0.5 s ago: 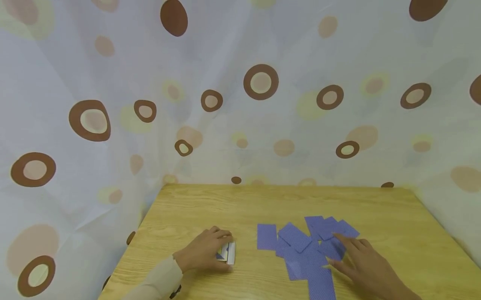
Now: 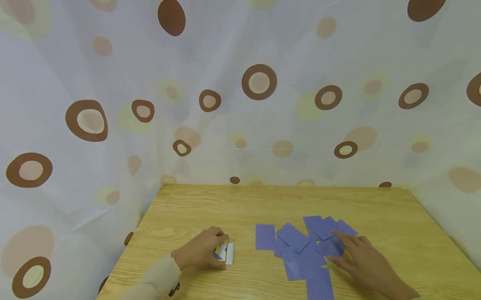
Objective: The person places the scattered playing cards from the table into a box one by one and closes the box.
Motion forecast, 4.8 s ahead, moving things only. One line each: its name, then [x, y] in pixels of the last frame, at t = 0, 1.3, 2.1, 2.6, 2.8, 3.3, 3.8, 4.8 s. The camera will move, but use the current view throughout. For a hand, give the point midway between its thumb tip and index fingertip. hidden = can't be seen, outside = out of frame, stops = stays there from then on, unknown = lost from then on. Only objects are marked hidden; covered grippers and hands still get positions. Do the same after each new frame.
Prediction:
playing card box: [220, 253] [221, 251] [225, 249] [226, 249] stops
right hand: [332, 241] [330, 226] [326, 224] [327, 227] [329, 229] [331, 225] [333, 228] [325, 229]

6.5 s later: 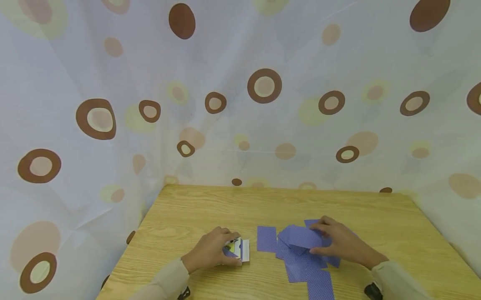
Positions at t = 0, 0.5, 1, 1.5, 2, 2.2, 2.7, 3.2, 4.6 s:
blue-backed playing card: [305, 238] [300, 239] [292, 238] [290, 238] [284, 239] [281, 240] [274, 241] [269, 242] [259, 249]
right hand: [312, 235] [306, 236] [298, 235] [296, 236] [290, 236] [287, 236] [281, 239] [276, 240] [265, 244]

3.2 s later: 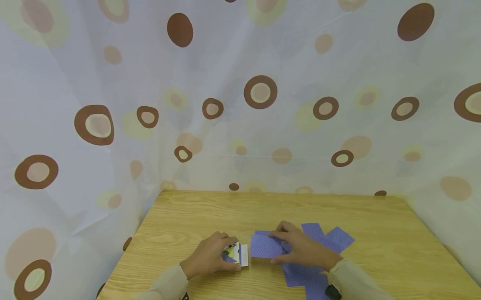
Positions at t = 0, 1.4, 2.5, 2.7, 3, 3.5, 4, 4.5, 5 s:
blue-backed playing card: [267, 246] [257, 253] [246, 254] [246, 255] [245, 255] [244, 256] hidden hidden hidden
right hand: [274, 244] [262, 248] [250, 252] [250, 251] [252, 252] [249, 256] [250, 260] [265, 246] [298, 242]

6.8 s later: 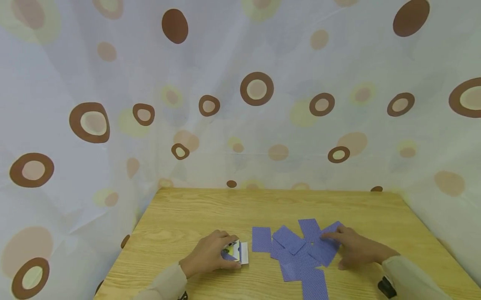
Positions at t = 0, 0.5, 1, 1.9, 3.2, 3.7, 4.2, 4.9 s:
blue-backed playing card: [324, 252] [325, 256] [328, 258] [329, 259] [329, 255] [330, 251] [324, 250] [314, 247]
right hand: [331, 249] [333, 250] [335, 253] [334, 256] [332, 250] [333, 247] [326, 247] [316, 243]

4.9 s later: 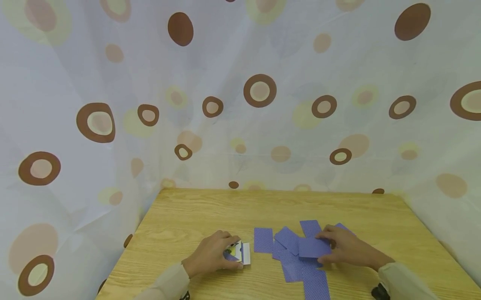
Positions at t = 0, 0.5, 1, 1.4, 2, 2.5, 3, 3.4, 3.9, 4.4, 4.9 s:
blue-backed playing card: [316, 247] [310, 246] [306, 246] [300, 244] [291, 244] [285, 244] [279, 244] [275, 244] [267, 248] [263, 250] [259, 252]
right hand: [318, 244] [313, 243] [309, 242] [303, 240] [294, 240] [288, 241] [282, 241] [278, 241] [272, 245] [268, 246] [263, 247]

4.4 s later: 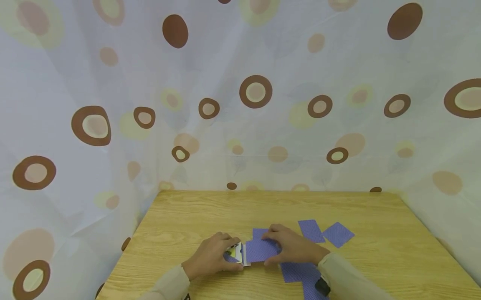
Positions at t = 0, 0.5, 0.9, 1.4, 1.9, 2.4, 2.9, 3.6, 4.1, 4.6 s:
blue-backed playing card: [262, 251] [258, 252] [254, 253] [250, 254] [248, 254] [246, 254] [245, 254] [245, 254] hidden hidden
right hand: [266, 247] [262, 247] [258, 248] [254, 250] [256, 248] [253, 251] [255, 249] [254, 256] [250, 252] [280, 237]

